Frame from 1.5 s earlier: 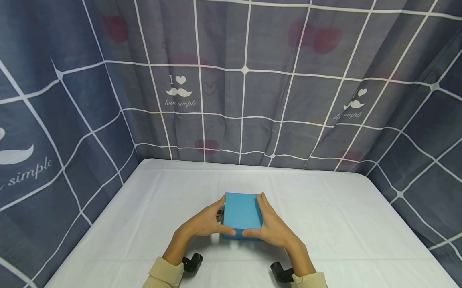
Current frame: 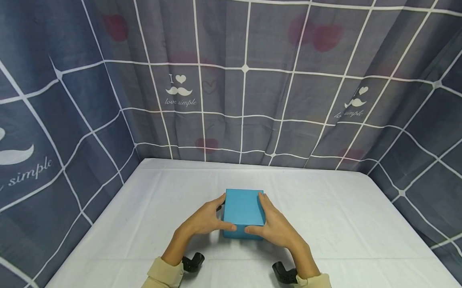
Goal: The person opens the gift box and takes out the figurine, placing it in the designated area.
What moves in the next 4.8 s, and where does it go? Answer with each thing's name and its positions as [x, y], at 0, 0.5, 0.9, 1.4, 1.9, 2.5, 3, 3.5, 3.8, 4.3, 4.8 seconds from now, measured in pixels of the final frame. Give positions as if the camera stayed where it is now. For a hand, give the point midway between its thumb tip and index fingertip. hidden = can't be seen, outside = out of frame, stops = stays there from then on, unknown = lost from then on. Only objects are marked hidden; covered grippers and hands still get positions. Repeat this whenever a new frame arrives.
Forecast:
blue gift box lid: [244, 208] [243, 203] [241, 200] [227, 195] [217, 201] [214, 207] [212, 207] [210, 207] [206, 207] [193, 208] [186, 212]
left hand: [230, 210] [230, 205] [226, 202] [212, 201] [204, 215] [204, 224] [207, 191] [210, 190] [202, 190] [185, 187] [171, 200]

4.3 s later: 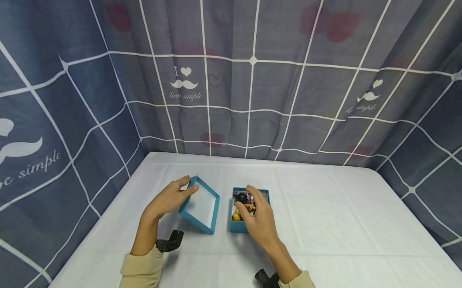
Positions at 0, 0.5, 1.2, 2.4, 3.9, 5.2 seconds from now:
blue gift box lid: [200, 205] [193, 208] stops
left hand: [191, 184] [177, 196] [172, 199] [239, 204] [238, 207] unknown
right hand: [239, 196] [244, 198] [249, 197] [244, 203] [238, 212] [244, 209]

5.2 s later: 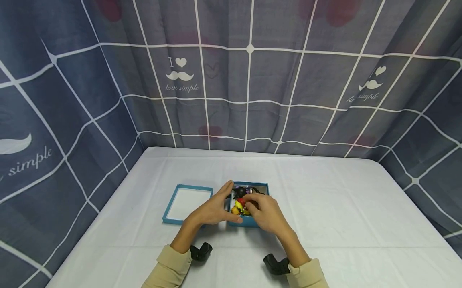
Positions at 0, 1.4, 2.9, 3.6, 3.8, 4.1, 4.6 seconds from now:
right hand: [242, 203] [243, 201] [248, 196] [249, 194] [249, 194] [250, 193] [254, 191]

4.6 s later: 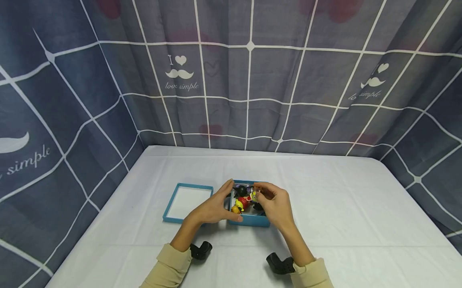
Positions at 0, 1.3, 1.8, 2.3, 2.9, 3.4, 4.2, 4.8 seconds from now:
small multicolored figurine with red base: [253, 196] [281, 191] [283, 194] [282, 197] [281, 197] [282, 197] [282, 197] [285, 195]
right hand: [254, 190] [282, 184] [283, 188] [281, 190] [282, 192] [282, 193] [282, 192] [283, 180]

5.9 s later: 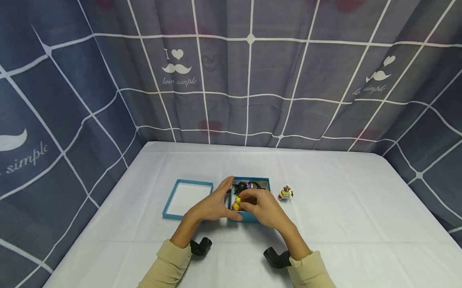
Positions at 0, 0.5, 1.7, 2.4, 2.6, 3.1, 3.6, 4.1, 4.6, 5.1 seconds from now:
small orange-yellow figurine in red: [236, 206] [236, 206] [236, 206] [237, 204] [238, 202] [243, 193] [243, 194] [244, 194] [246, 191] [255, 188]
right hand: [237, 204] [233, 207] [232, 209] [233, 206] [234, 203] [242, 188] [238, 190] [241, 192] [245, 187] [253, 185]

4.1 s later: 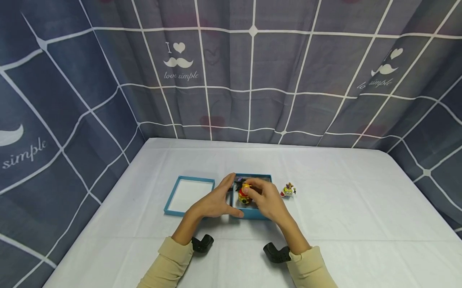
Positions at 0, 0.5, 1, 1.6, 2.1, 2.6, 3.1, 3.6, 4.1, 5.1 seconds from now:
small orange-yellow figurine in red: [245, 190] [248, 187] [256, 184] [277, 183] [293, 182] [305, 183] [304, 188] [303, 192] [303, 192] hidden
right hand: [242, 187] [246, 183] [254, 180] [275, 180] [291, 178] [303, 179] [303, 183] [302, 187] [303, 187] [283, 179]

